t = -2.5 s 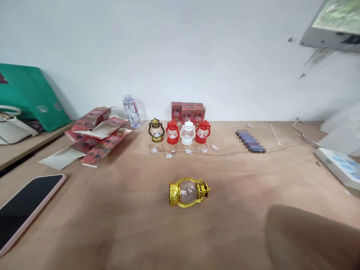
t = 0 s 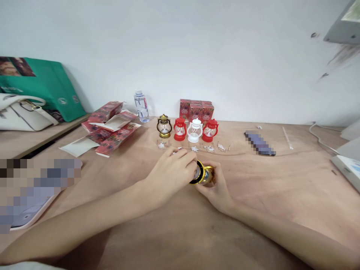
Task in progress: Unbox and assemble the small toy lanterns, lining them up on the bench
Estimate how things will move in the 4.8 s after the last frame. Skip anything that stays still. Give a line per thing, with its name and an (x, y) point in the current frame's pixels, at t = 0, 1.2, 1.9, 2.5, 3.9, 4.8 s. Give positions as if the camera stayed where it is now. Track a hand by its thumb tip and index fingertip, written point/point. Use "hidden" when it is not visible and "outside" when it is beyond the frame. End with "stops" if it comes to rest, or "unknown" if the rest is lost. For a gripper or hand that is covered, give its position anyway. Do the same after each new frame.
gold toy lantern: (204, 174) (203, 175) (198, 171) (200, 166) hidden (250, 134)
left hand: (194, 169)/(191, 171) (190, 170)/(187, 172) (190, 164)/(187, 167) (190, 159)/(190, 160) (193, 167)/(195, 170) (191, 176)/(187, 176)

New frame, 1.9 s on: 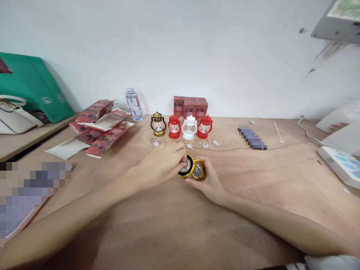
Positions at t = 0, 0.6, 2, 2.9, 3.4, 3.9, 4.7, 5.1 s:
gold toy lantern: (193, 168) (196, 163) hidden (246, 130) (238, 130) (241, 128) (235, 125) (233, 123)
left hand: (185, 161)/(182, 164) (184, 157)/(184, 158) (188, 164)/(190, 167) (187, 173)/(182, 174) (192, 166)/(187, 171) (230, 139)/(227, 138) (218, 142)/(216, 142) (211, 144)/(213, 145)

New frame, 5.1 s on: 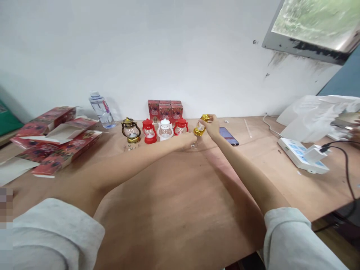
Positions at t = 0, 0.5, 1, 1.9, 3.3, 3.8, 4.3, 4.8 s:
gold toy lantern: (202, 125) (192, 128) (189, 129) stops
red printed lantern box: (154, 110) (154, 110) (154, 110) (152, 111) (159, 158) (153, 163) stops
left hand: (188, 146)/(190, 147) (200, 157)/(199, 152) (178, 194)/(188, 178) (178, 196)/(188, 179) (147, 164)/(140, 147) (141, 156)/(143, 155) (143, 160)/(138, 153) (140, 158)/(138, 152)
right hand: (200, 120)/(205, 116) (191, 124)/(192, 120) (167, 108)/(167, 100) (152, 113)/(147, 103) (171, 156)/(175, 154) (169, 169)/(169, 163) (170, 163)/(170, 155) (170, 164)/(170, 157)

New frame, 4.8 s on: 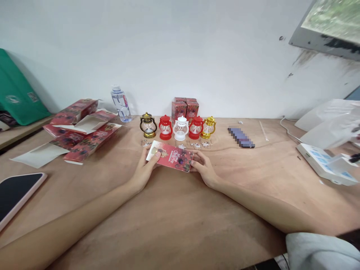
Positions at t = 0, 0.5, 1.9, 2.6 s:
red printed lantern box: (171, 157) (165, 150) (168, 150) (171, 152)
left hand: (161, 152)/(157, 147) (154, 145)/(157, 148) (153, 145)/(159, 145) (156, 149)/(156, 142)

